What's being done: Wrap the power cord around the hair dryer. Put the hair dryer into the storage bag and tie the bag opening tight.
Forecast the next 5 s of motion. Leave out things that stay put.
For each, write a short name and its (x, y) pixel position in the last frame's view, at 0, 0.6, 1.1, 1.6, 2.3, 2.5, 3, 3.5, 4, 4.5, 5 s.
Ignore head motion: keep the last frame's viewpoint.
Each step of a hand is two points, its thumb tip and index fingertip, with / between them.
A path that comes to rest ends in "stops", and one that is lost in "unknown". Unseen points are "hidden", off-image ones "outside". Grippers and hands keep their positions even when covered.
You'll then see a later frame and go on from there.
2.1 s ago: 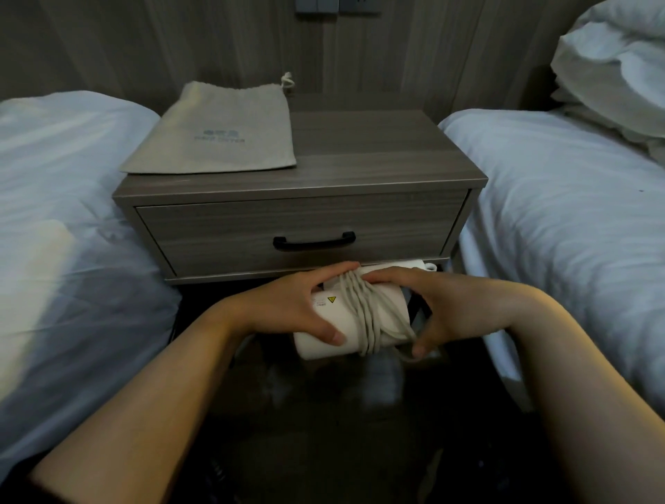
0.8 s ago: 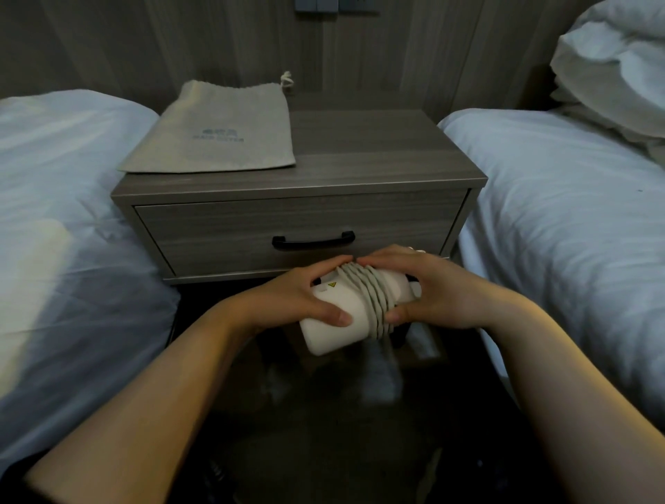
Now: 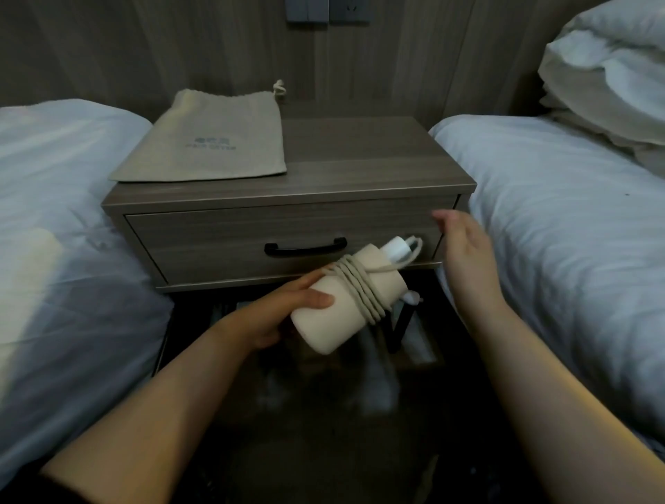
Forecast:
white hair dryer with cord: (353, 293) (352, 272) (365, 264) (381, 251) (368, 124) (356, 116) (396, 127) (411, 144) (401, 151) (371, 181) (373, 158)
beige drawstring storage bag: (212, 138) (212, 138) (212, 138) (212, 138) (212, 138) (203, 133) (261, 142) (279, 154) (240, 147) (220, 141) (209, 139)
left hand: (337, 311)/(349, 271) (336, 282)/(343, 266) (369, 311)/(343, 217) (381, 310)/(361, 196) (273, 103)/(267, 86) (279, 136)/(266, 121) (231, 152)/(237, 185) (300, 187)/(314, 180) (321, 197)/(304, 180) (292, 133)/(291, 163) (301, 118)/(307, 135)
right hand: (449, 215)/(426, 217) (399, 226)/(370, 275) (381, 243)/(372, 256) (397, 230)/(386, 237) (396, 94)/(388, 116) (381, 90)/(374, 116) (426, 102)/(411, 123) (448, 115)/(423, 136) (438, 119)/(408, 147) (405, 145)/(379, 168) (406, 133)/(388, 146)

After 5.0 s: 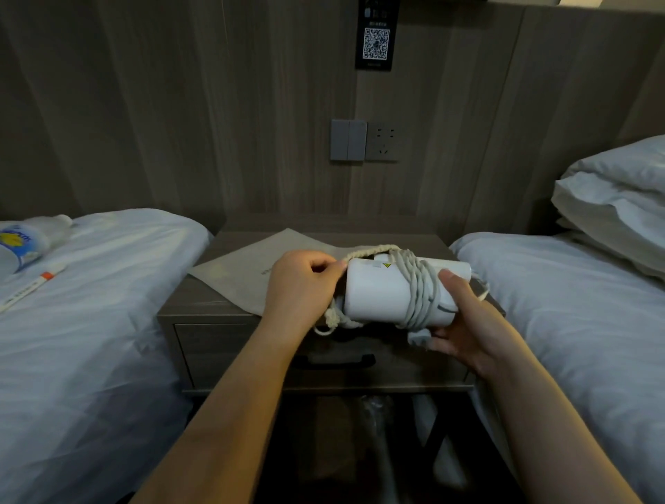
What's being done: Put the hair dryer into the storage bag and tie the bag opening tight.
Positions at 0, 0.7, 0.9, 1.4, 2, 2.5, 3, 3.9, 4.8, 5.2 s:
white hair dryer with cord: (405, 290) (411, 291) (417, 292) (402, 286) (376, 279) (366, 271) (359, 275) (343, 275) (320, 282) (313, 281)
beige drawstring storage bag: (262, 268) (297, 267) (336, 255) (323, 264) (300, 258) (289, 259) (288, 257) (285, 252) (313, 248) (304, 248)
left hand: (343, 258)/(347, 271) (390, 283)/(393, 263) (377, 301)/(368, 284) (351, 309)/(340, 322) (333, 304)/(316, 322) (325, 310)/(328, 312) (324, 303)/(324, 304) (297, 291)/(294, 250) (275, 284)/(278, 272) (275, 271)/(274, 279)
right hand: (436, 273)/(418, 280) (422, 270)/(413, 286) (429, 268)/(422, 285) (406, 266)/(408, 282) (374, 250)/(378, 272) (354, 311)/(356, 295) (328, 299)/(342, 297) (388, 323)/(375, 253) (351, 292)/(372, 275) (326, 265)/(342, 253)

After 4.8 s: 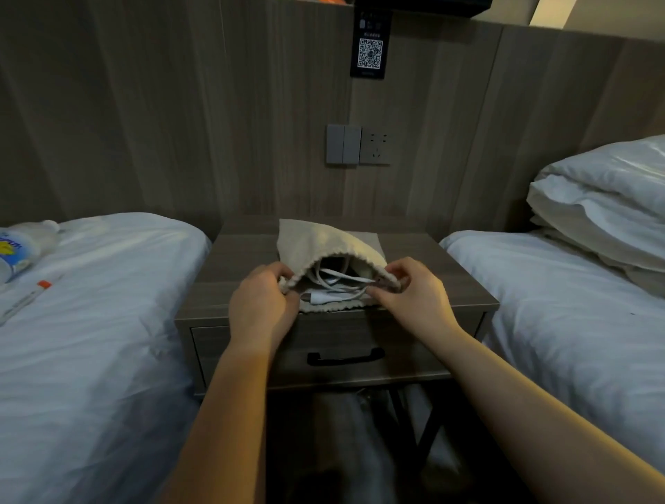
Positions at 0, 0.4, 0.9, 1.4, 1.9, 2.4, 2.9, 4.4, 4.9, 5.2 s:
white hair dryer with cord: (337, 281) (331, 280) (320, 280) (337, 286) (356, 284) hidden hidden hidden hidden hidden
beige drawstring storage bag: (328, 249) (320, 249) (309, 247) (328, 255) (374, 269) (418, 351) (403, 420) (442, 469) (372, 479) (402, 456)
left hand: (295, 285)/(296, 272) (295, 272)/(294, 279) (290, 269)/(291, 280) (294, 284)/(288, 283) (306, 254)/(314, 267) (335, 212)/(341, 234) (343, 336)/(345, 349) (418, 445)/(389, 438) (393, 420)/(385, 422) (389, 397)/(373, 395)
right hand: (366, 289)/(384, 273) (342, 265)/(356, 253) (338, 251)/(335, 251) (380, 285)/(402, 282) (425, 266)/(433, 297) (510, 212)/(505, 238) (456, 331)/(466, 361) (456, 309)/(463, 334) (415, 424)/(397, 380) (415, 379)/(433, 396)

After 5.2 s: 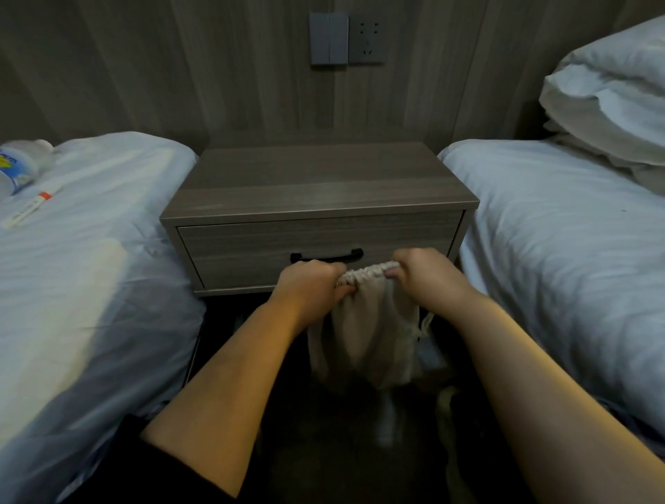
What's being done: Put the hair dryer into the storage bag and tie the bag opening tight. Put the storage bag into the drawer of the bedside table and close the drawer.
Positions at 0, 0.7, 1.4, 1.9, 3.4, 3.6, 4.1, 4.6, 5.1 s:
beige drawstring storage bag: (366, 327) (351, 328) (371, 304) (400, 349) (377, 299) (387, 299) (389, 312) (400, 299) (418, 288)
wooden drawer with black handle: (323, 248) (323, 248) (323, 248) (323, 248) (323, 248) (323, 248) (323, 248) (328, 247) (333, 262)
left hand: (356, 281)/(343, 281) (336, 262)/(334, 279) (292, 251)/(299, 255) (391, 303)/(387, 278) (346, 251)/(349, 248) (382, 278)/(368, 248) (347, 240)/(363, 248) (318, 252)/(317, 248) (326, 250)/(321, 241)
right hand: (382, 267)/(396, 278) (386, 285)/(427, 296) (428, 230)/(432, 238) (405, 218)/(413, 241) (384, 249)/(393, 230) (394, 237)/(406, 224) (392, 256)/(392, 227) (410, 234)/(427, 213) (427, 223)/(438, 213)

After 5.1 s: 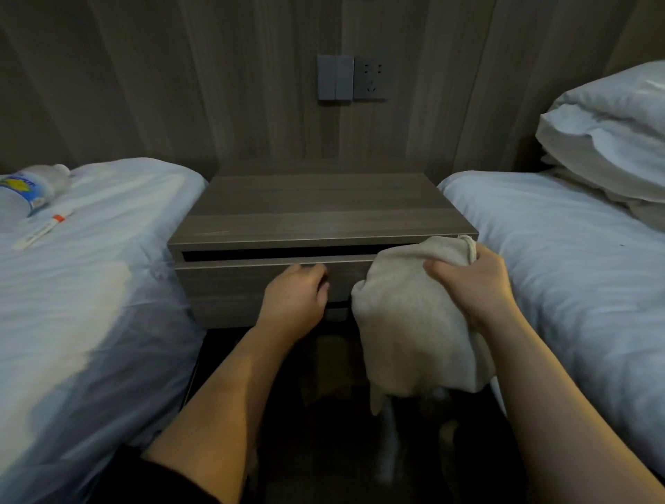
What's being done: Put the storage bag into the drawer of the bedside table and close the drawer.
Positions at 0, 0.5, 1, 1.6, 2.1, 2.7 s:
beige drawstring storage bag: (418, 320) (394, 287) (365, 301) (336, 299) (339, 293) (334, 280)
wooden drawer with black handle: (335, 291) (306, 309) (332, 361) (332, 361) (332, 361) (338, 331)
left hand: (328, 279)/(323, 269) (291, 239)/(311, 271) (321, 261)/(331, 293) (326, 315)/(308, 298) (342, 306)/(339, 290) (337, 319)/(337, 308)
right hand: (427, 256)/(438, 246) (449, 231)/(450, 231) (416, 261)/(412, 263) (370, 328)/(365, 297) (359, 291)/(352, 283) (356, 320)/(358, 311)

